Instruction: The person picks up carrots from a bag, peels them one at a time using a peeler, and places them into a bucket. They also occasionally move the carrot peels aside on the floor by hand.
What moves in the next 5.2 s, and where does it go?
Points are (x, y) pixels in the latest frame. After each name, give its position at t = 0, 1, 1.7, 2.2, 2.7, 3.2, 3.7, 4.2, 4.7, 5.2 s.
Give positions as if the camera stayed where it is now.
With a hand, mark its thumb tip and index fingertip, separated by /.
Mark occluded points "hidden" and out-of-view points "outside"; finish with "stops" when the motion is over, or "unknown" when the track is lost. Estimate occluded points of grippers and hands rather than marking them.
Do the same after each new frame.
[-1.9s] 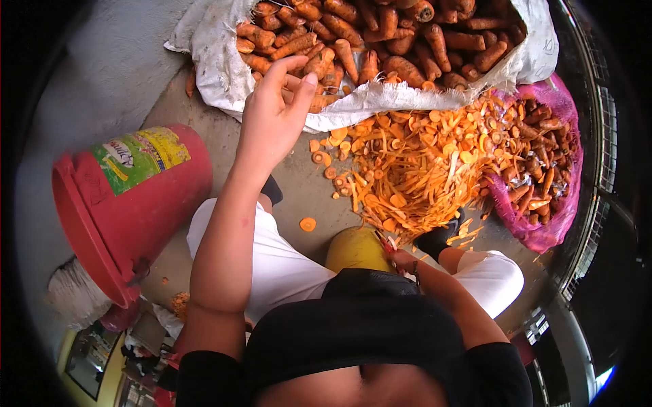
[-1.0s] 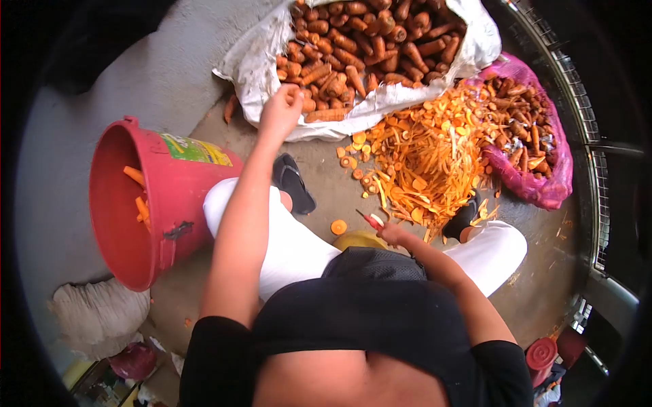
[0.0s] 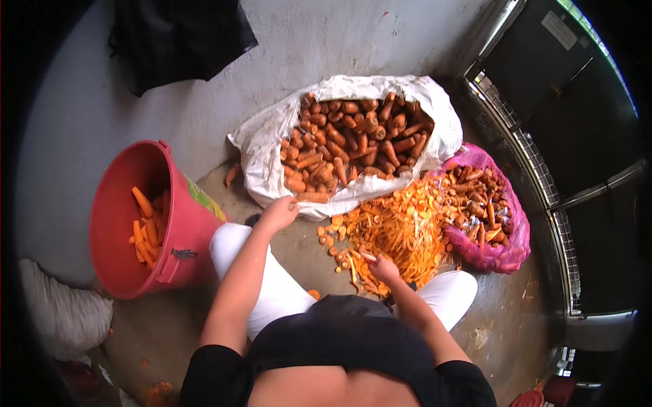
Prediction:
white woven sack of carrots: (348, 142) (348, 142) (348, 142) (336, 134) (338, 135) (334, 142) (336, 150) (338, 148) (348, 145) (348, 145)
pink-handled knife: (367, 256) (409, 220) (413, 225) stops
pale pink peeler: (371, 257) (415, 220) (406, 232) stops
left hand: (297, 207)/(294, 202) (311, 212)/(305, 206) (284, 181)/(292, 173) (286, 184)/(279, 179) (272, 182)/(269, 183) (260, 177)/(258, 178) (264, 180)/(264, 179) (262, 177)/(263, 174) (290, 197)/(295, 182) (336, 102)/(337, 84)
right hand: (370, 265)/(378, 262) (409, 226)/(421, 222) (407, 163)/(422, 168) (424, 167)/(421, 171) (410, 168)/(407, 168) (406, 162)/(411, 164) (468, 213)/(466, 206) (501, 228)/(501, 215) (388, 197)/(391, 182) (417, 135)/(435, 139)

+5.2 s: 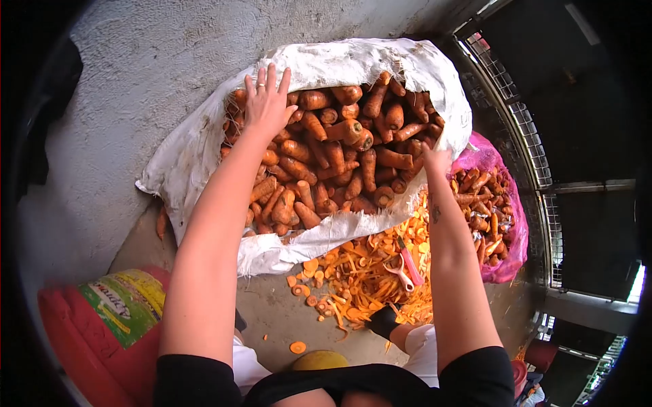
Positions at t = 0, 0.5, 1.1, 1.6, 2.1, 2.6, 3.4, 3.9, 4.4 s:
white woven sack of carrots: (316, 153) (317, 146) (307, 155) (312, 163) (301, 175) (301, 191) (300, 198) (295, 185) (295, 185)
left hand: (290, 103)/(289, 69) (294, 45)/(278, 44) (266, 113)/(270, 106) (264, 148)/(264, 131) (243, 167)/(248, 155) (222, 184)/(225, 166) (205, 218)/(206, 199) (210, 326)/(179, 294) outside/(299, 393)
right hand: (424, 144)/(448, 150) (439, 150)/(438, 161) (433, 166)/(433, 164) (420, 183)/(421, 183) (413, 207)/(420, 203) (403, 219)/(401, 222) (395, 239)/(401, 236) (433, 259)/(434, 260) (406, 271)/(405, 264)

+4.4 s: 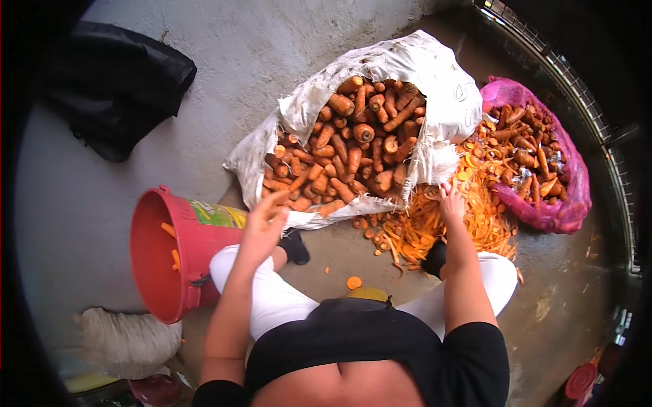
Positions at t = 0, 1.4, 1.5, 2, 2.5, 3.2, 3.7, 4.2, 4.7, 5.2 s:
pink-handled knife: (444, 190) (454, 185) (455, 184) (462, 173) (339, 170) (321, 178) (356, 174) (391, 234) (378, 240) (399, 236)
large thick carrot: (331, 208) (331, 208) (331, 208) (331, 208) (331, 208) (331, 208) (348, 196) (348, 225) (347, 247) (356, 256)
left hand: (287, 210)/(287, 193) (170, 268)/(174, 251) (202, 231)/(209, 216) (272, 193)/(268, 193) (264, 172)/(261, 167) (261, 177)/(259, 175) (301, 203)/(293, 167) (330, 242)/(325, 218) (347, 273)/(330, 231) (320, 232)/(363, 258)
right hand: (444, 196)/(444, 191) (455, 184)/(453, 194) (453, 185)/(451, 191) (447, 180)/(457, 177) (347, 180)/(347, 175) (331, 188)/(336, 182) (345, 191)/(353, 184) (390, 245)/(390, 230) (372, 249)/(365, 251) (387, 244)/(378, 237)

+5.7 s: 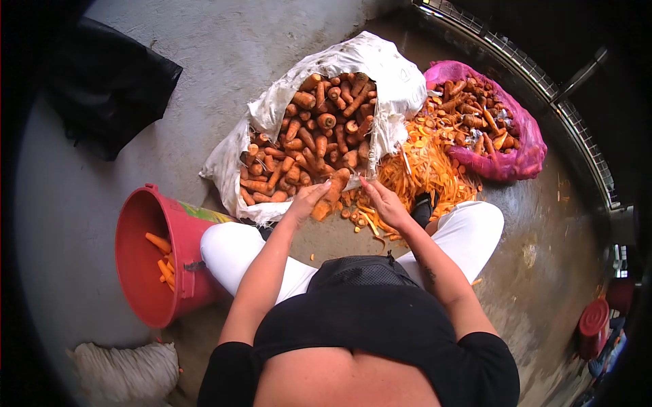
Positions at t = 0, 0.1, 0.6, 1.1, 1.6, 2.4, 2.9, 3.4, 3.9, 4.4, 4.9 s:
pink-handled knife: (361, 179) (359, 185) (357, 189) (358, 189) (368, 187) (337, 208) (339, 206) (395, 184) (341, 210) (344, 200) (366, 173)
large thick carrot: (330, 194) (330, 196) (327, 196) (328, 196) (324, 188) (324, 196) (326, 196) (328, 196) (332, 195) (328, 196) (336, 209)
left hand: (327, 184)/(332, 187) (330, 186)/(334, 190) (330, 187)/(331, 194) (333, 194)/(333, 197) (313, 171)/(332, 178) (313, 180)/(332, 184) (317, 179)/(336, 184) (320, 183)/(341, 189) (321, 181)/(341, 185) (320, 181)/(340, 186) (330, 194)/(349, 206)
right hand: (368, 186)/(364, 188) (365, 191)/(363, 197) (364, 195)/(362, 199) (365, 194)/(363, 198) (374, 193)/(372, 194) (346, 213)/(357, 214) (347, 209)/(356, 208) (397, 177)/(394, 194) (350, 214)/(360, 214) (349, 205)/(360, 204) (369, 176)/(379, 183)

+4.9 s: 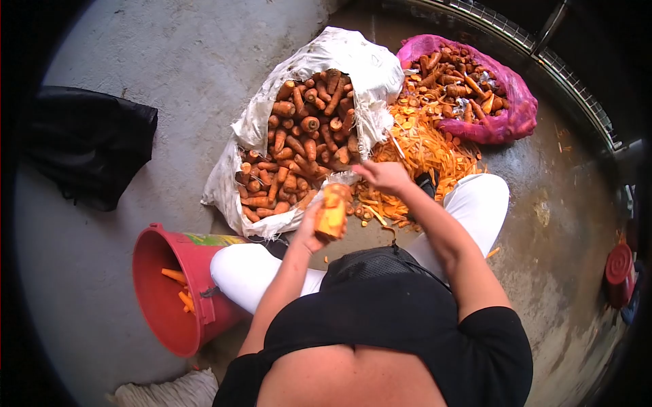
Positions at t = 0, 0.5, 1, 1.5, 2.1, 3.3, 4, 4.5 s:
pink-handled knife: (354, 168) (340, 192) (339, 188) (353, 179) (342, 187) (351, 184) (335, 175) (338, 188)
large thick carrot: (332, 211) (327, 201) (326, 204) (327, 198) (325, 202) (320, 198) (326, 193) (321, 187)
left hand: (322, 197)/(343, 205) (310, 189)/(332, 189) (313, 190)/(335, 194) (313, 187)/(335, 187) (312, 189)/(334, 194) (304, 182)/(321, 185) (337, 215)/(325, 188) (335, 202)/(321, 185)
right hand: (356, 171)/(370, 175) (348, 197)/(357, 197) (347, 189)/(358, 187) (357, 182)/(360, 186) (345, 194)/(357, 191) (350, 179)/(343, 191) (336, 203)/(330, 167) (345, 194)/(347, 193)

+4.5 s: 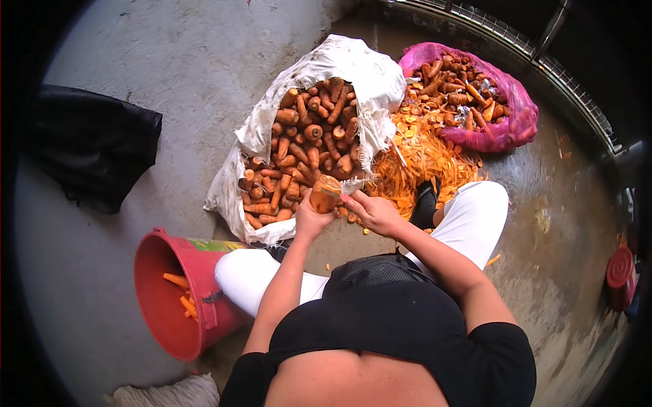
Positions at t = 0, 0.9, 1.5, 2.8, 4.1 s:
large thick carrot: (325, 195) (326, 199) (324, 207) (329, 210) (333, 205)
left hand: (338, 210)/(325, 194) (333, 214)/(323, 199) (322, 234)/(335, 218) (327, 239)/(341, 216) (337, 227)/(340, 211)
right hand: (348, 203)/(350, 201) (353, 197)/(358, 204) (354, 196)/(359, 198) (360, 200)/(369, 200) (357, 211)/(368, 213)

